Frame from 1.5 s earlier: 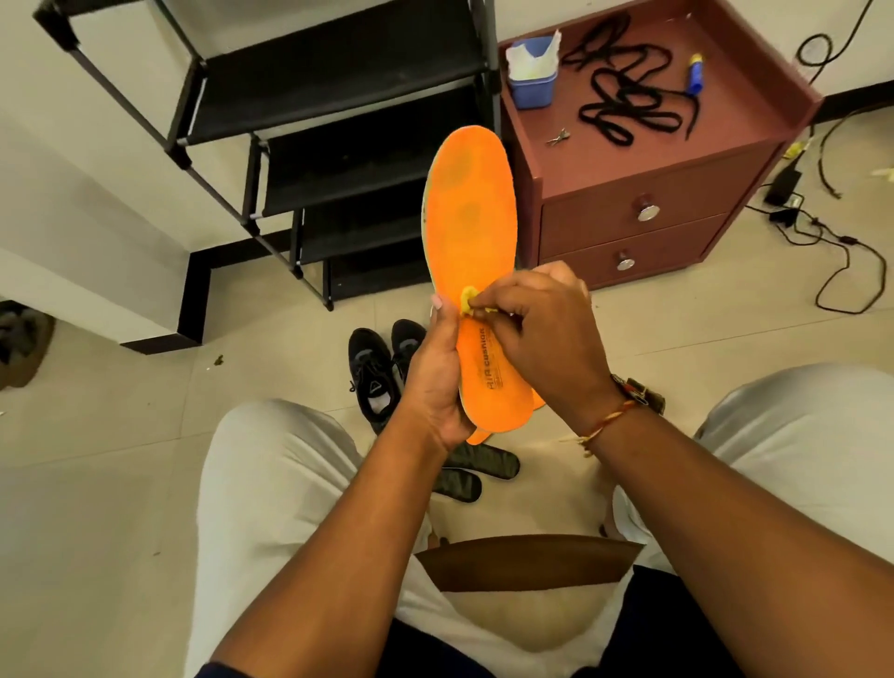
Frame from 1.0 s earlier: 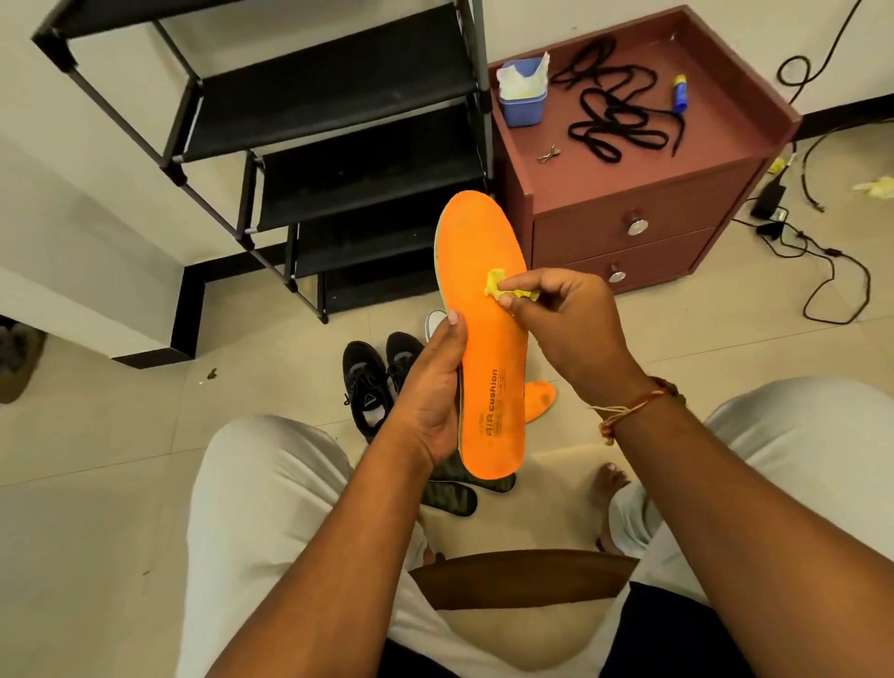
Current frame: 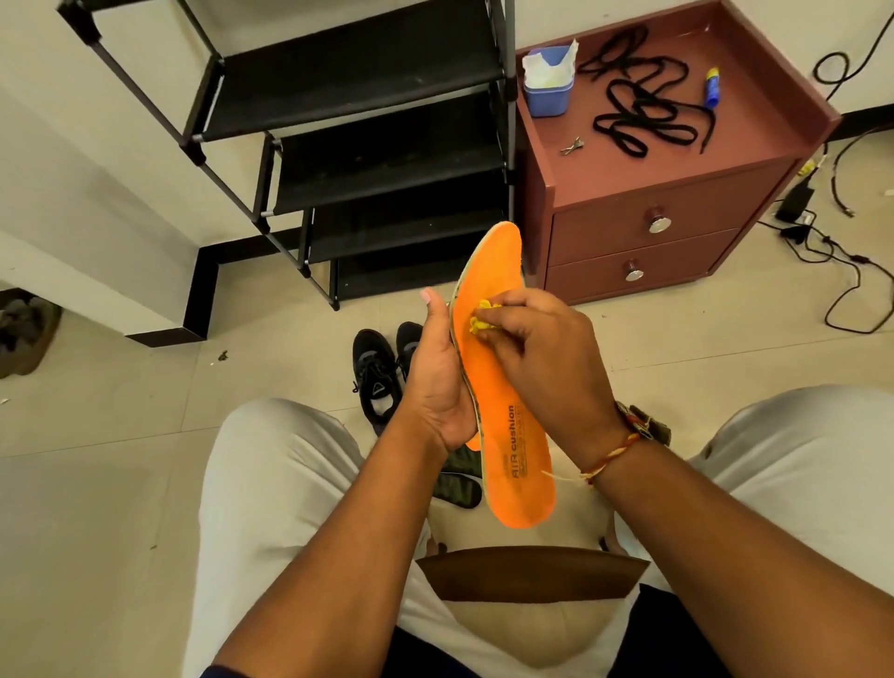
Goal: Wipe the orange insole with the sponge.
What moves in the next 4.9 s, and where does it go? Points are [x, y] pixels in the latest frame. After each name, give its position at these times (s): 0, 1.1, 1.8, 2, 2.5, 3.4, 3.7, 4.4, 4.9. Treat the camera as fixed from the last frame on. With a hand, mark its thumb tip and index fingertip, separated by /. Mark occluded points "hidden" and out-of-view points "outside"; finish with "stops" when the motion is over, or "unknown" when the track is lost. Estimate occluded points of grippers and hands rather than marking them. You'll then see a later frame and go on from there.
orange insole: [497, 377] [512, 393] [500, 390] [501, 385] [449, 343] [440, 349] [485, 349] [516, 396] [518, 410]
crumpled yellow wipe (sponge): [482, 317] [535, 274] [498, 296] [525, 286] [465, 361] [506, 405] [531, 393] hidden hidden
left hand: [425, 298]/[505, 305] [477, 311]/[531, 326] [473, 308]/[521, 318] [460, 307]/[512, 319] [372, 295]/[438, 295] [342, 301]/[401, 308] [452, 311]/[471, 318] [518, 422]/[518, 416] [508, 423]/[502, 412]
right hand: [483, 328]/[478, 306] [546, 274]/[539, 265] [505, 295]/[511, 280] [527, 285]/[533, 273] [466, 367]/[468, 356] [462, 374]/[492, 397] [513, 374]/[517, 383] unknown

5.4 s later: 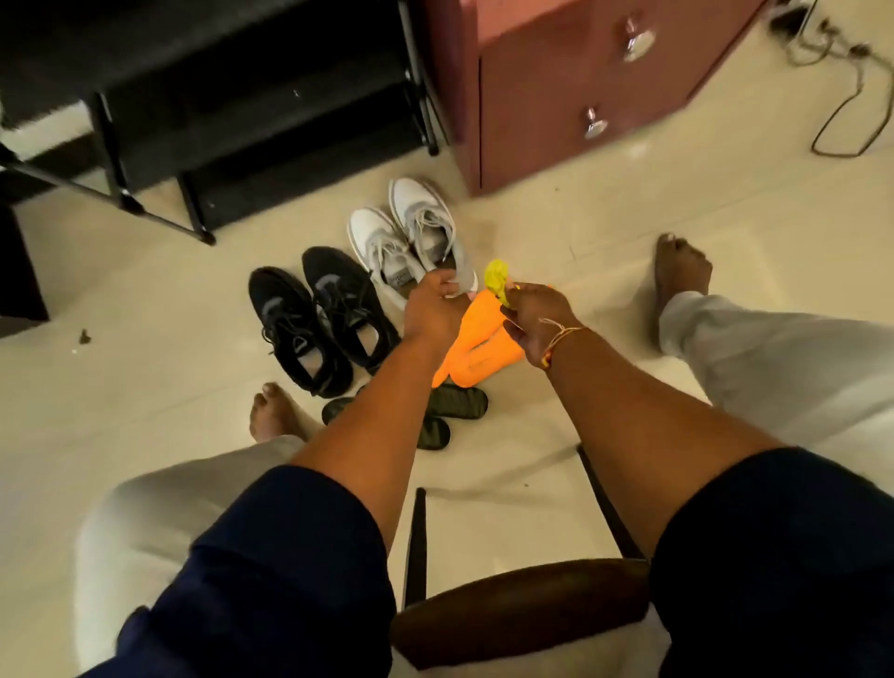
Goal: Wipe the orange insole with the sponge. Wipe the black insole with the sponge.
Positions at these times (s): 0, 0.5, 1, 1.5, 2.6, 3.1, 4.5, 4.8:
crumpled yellow wipe (sponge): [496, 278] [504, 166] outside outside stops
left hand: [468, 297]/[452, 280] [492, 198]/[498, 159] outside outside outside outside outside outside
right hand: [505, 295]/[507, 289] [497, 188]/[490, 181] outside outside outside outside outside outside

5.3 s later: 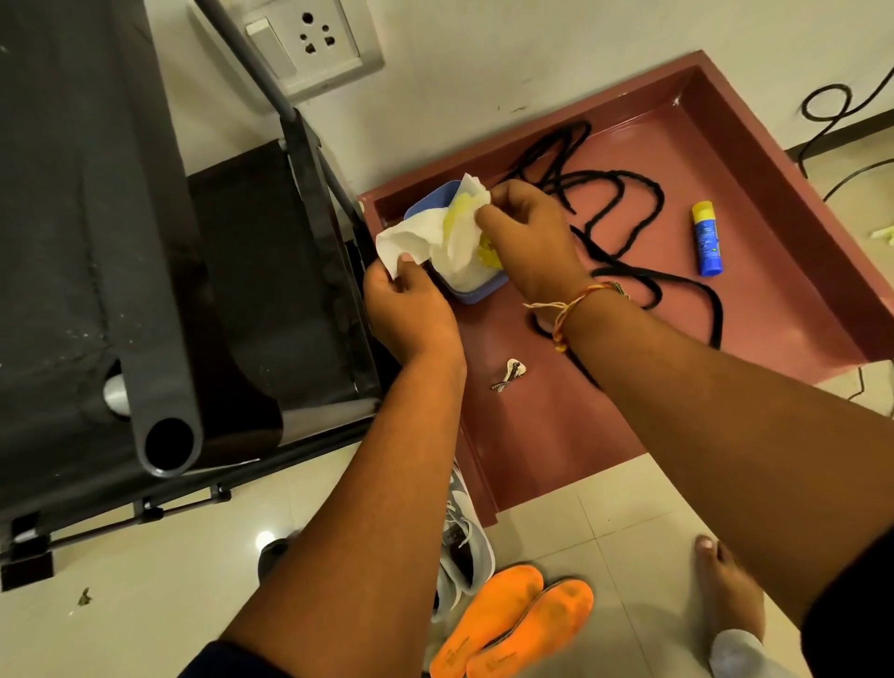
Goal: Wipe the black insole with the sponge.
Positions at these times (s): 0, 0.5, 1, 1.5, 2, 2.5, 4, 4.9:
white wipe with yellow patch (sponge): [468, 231] [524, 208] [562, 317] [471, 674] outside outside outside outside
white tissue paper: [423, 238] [454, 235] [475, 238] stops
left hand: [402, 255]/[394, 247] [458, 285]/[456, 274] [488, 333]/[490, 312] outside outside outside [440, 663]/[436, 649] outside
right hand: [473, 216]/[472, 221] [565, 171]/[548, 170] [598, 285]/[573, 276] [496, 650]/[464, 616] outside outside [521, 673]/[525, 677] outside

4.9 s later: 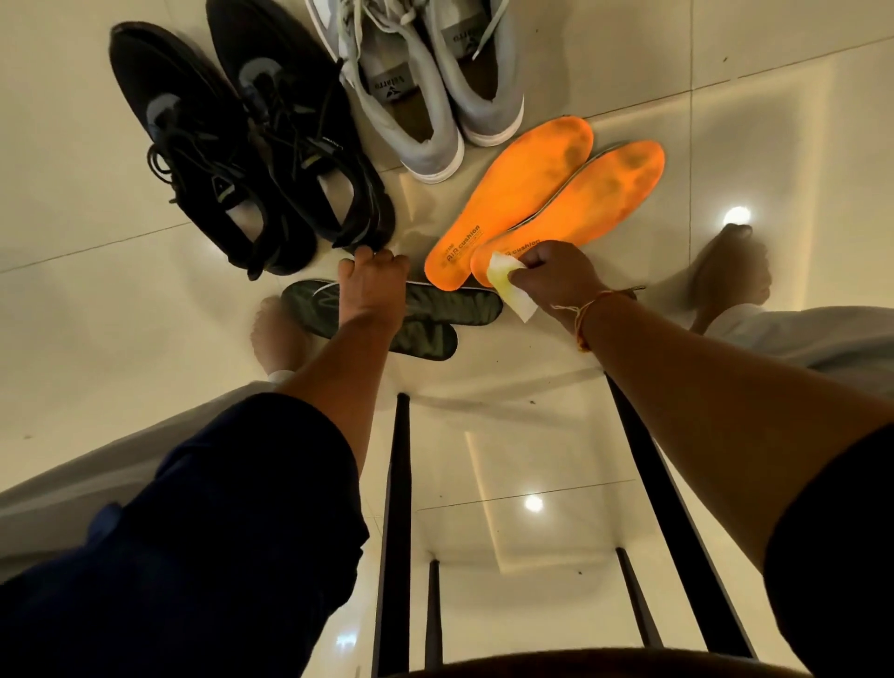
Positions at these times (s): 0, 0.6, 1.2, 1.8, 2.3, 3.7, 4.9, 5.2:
black insole: [405, 302] [412, 274] hidden hidden hidden hidden hidden hidden
white wipe with yellow patch (sponge): [511, 284] [512, 257] hidden hidden hidden hidden hidden hidden
left hand: [385, 289]/[391, 269] [346, 227]/[386, 196] unknown
right hand: [510, 272]/[517, 269] [487, 277]/[498, 258] unknown

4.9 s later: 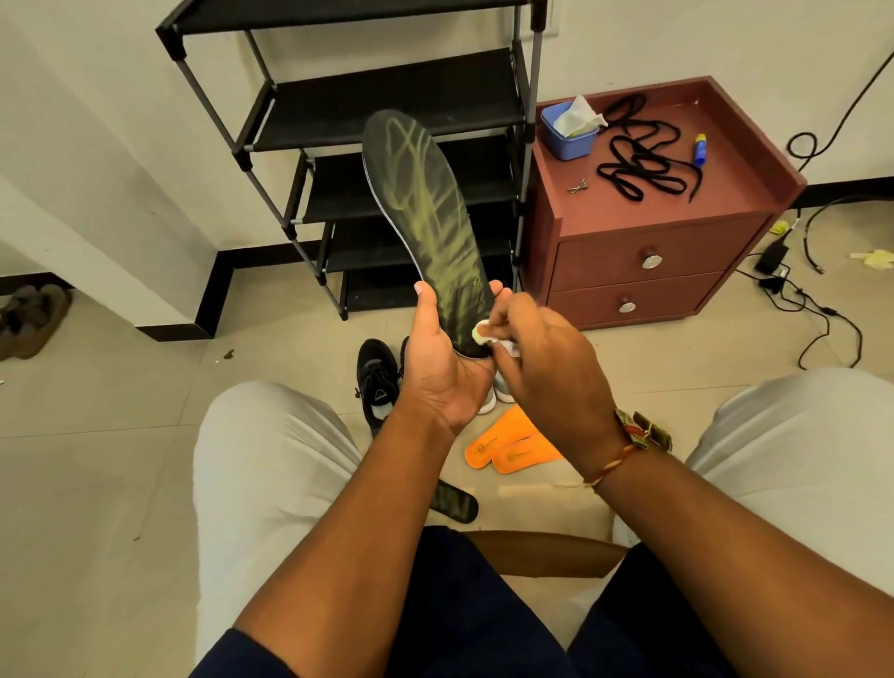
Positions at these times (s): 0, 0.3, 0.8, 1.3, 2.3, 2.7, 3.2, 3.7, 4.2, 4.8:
black insole: [434, 235] [460, 234] [493, 239] [518, 264] [496, 280] [508, 287] [487, 276] [480, 278] [514, 292] [510, 285]
white wipe with yellow patch (sponge): [487, 334] [516, 318] [520, 315] [540, 298] [526, 295] [538, 287] [521, 297] [526, 298] [543, 280] [508, 307]
left hand: [428, 286]/[507, 292] [450, 295]/[514, 292] [476, 305]/[537, 306] [492, 316]/[533, 311] [466, 300]/[528, 307] [477, 302]/[534, 310] [456, 301]/[524, 299] [448, 296]/[513, 298] [478, 303]/[532, 315] [488, 303]/[545, 318]
right hand: [492, 338]/[494, 323] [513, 309]/[522, 297] [519, 310]/[524, 301] [537, 287]/[548, 282] [536, 306]/[524, 292] [547, 297]/[533, 281] [528, 311]/[524, 294] [538, 315]/[526, 296] [552, 290]/[539, 274] [519, 319]/[502, 303]

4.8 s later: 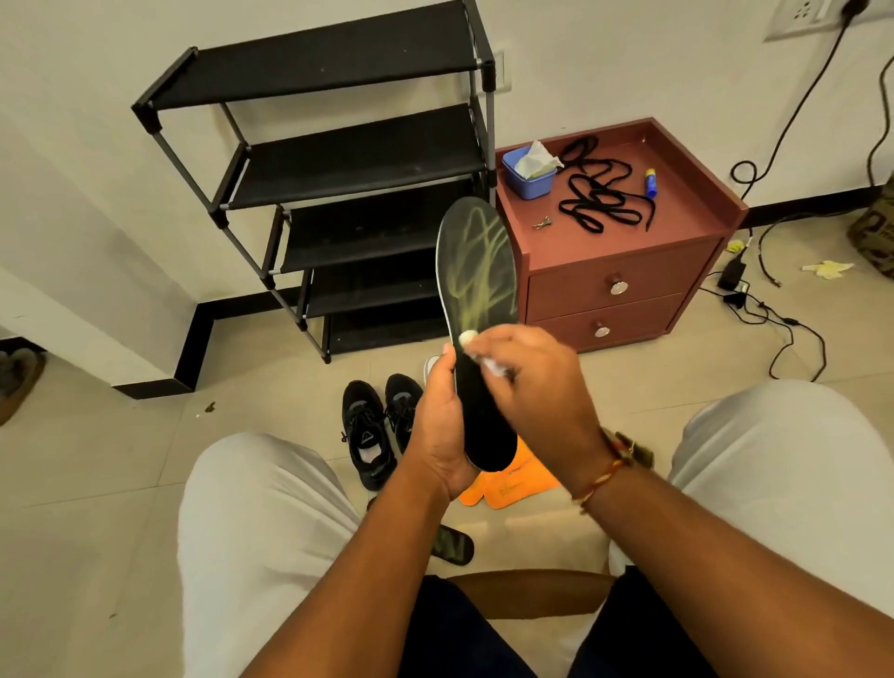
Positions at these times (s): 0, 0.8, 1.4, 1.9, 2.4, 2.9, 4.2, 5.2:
black insole: [479, 326] [495, 362] [467, 372] [484, 380] [487, 382] [490, 379] [502, 387] [485, 384]
white wipe with yellow patch (sponge): [478, 348] [535, 322] [470, 366] [500, 333] [508, 324] [525, 310] [533, 301] [469, 355]
left hand: [459, 345]/[515, 355] [465, 352]/[518, 357] [438, 350]/[498, 348] [451, 350]/[511, 359] [448, 343]/[512, 349] [448, 340]/[517, 353] [456, 342]/[531, 361] [450, 347]/[518, 355]
right hand: [489, 359]/[472, 345] [525, 317]/[521, 308] [483, 367]/[463, 359] [502, 338]/[492, 328] [512, 325]/[504, 318] [526, 315]/[516, 304] [535, 302]/[529, 291] [473, 357]/[461, 349]

